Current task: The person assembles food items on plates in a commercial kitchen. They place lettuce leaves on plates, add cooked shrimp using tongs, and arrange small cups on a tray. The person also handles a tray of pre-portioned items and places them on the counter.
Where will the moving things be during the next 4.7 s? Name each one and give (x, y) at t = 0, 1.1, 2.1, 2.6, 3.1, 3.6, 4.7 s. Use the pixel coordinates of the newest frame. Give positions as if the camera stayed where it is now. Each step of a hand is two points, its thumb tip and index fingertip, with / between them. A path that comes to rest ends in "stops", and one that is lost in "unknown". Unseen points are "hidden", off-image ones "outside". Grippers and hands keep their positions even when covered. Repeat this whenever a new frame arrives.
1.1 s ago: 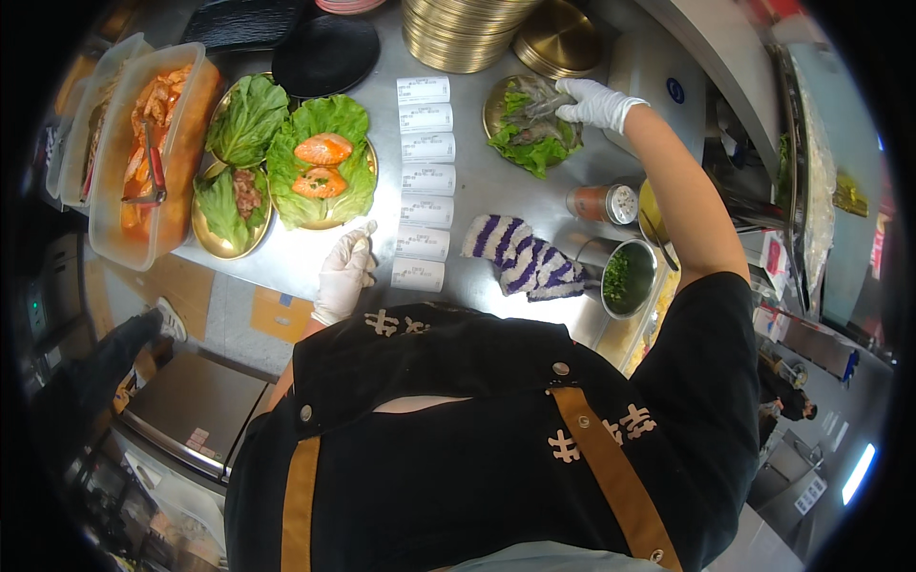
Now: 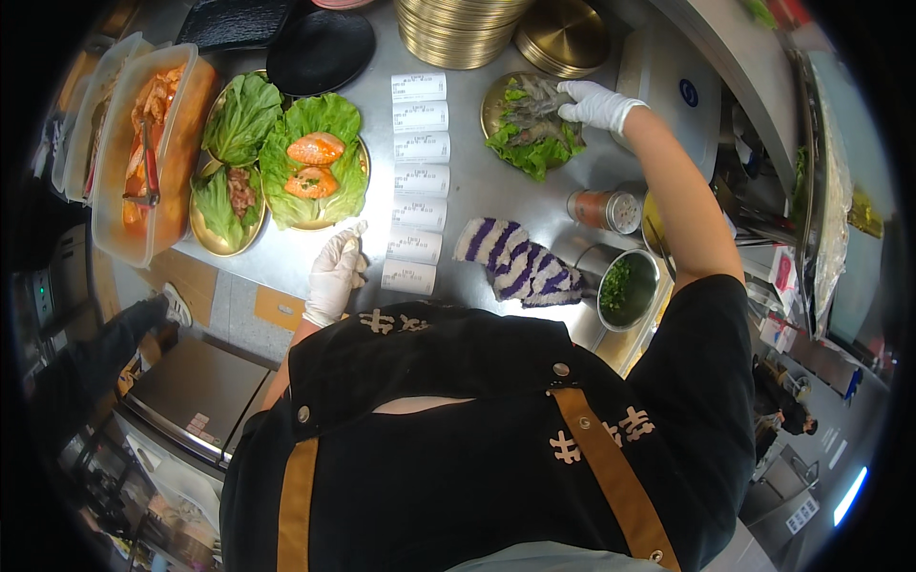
bunch of raw grey shrimp: (540, 99) (785, 6) outside outside outside hidden hidden
left hand: (354, 240)/(364, 231) (354, 239)/(363, 233) (346, 248)/(353, 242) (346, 243)/(355, 236) (358, 235)/(369, 219) (361, 235)/(371, 216) (379, 279)/(377, 271)
right hand: (556, 112)/(550, 89) (751, 16)/outside outside unknown

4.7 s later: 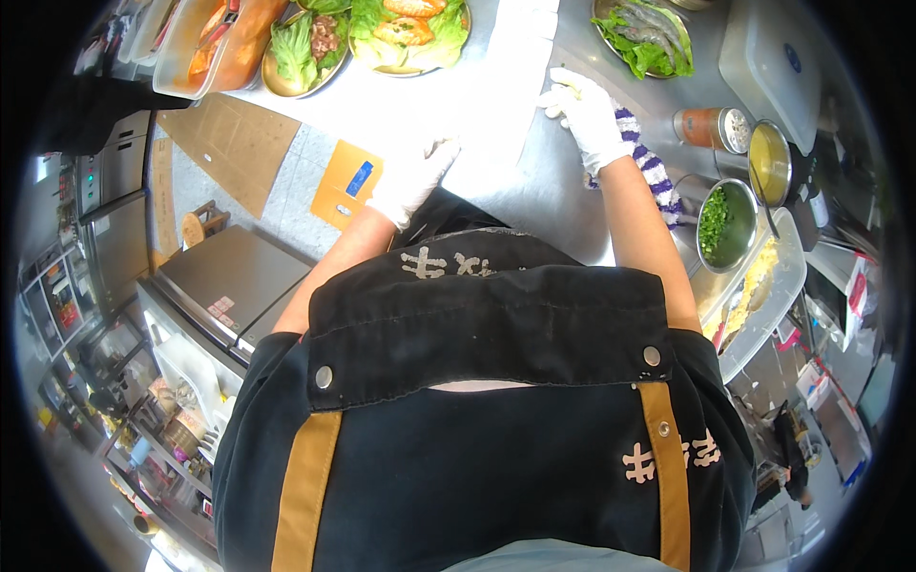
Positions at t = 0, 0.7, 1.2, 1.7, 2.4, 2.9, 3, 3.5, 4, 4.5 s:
purple and white striped cloth: (640, 164) (622, 145) (617, 164) stops
round gold plate: outside outside outside outside outside outside outside (684, 0) (486, 53) (446, 60)
left hand: (457, 149)/(456, 146) (442, 136)/(452, 150) (438, 133)/(448, 144) (399, 105)/(421, 99) (379, 89)/(400, 81) (351, 124)/(367, 115) (345, 124)/(361, 114) (353, 68)/(380, 53) (373, 22)/(437, 22) (375, 43)/(417, 34)
right hand: (554, 91)/(548, 77) (616, 131)/(629, 138) (624, 125)/(636, 100) outside outside (723, 0)/(722, 6) outside (728, 40)/(749, 31) (563, 96)/(578, 26) (522, 91)/(535, 28)

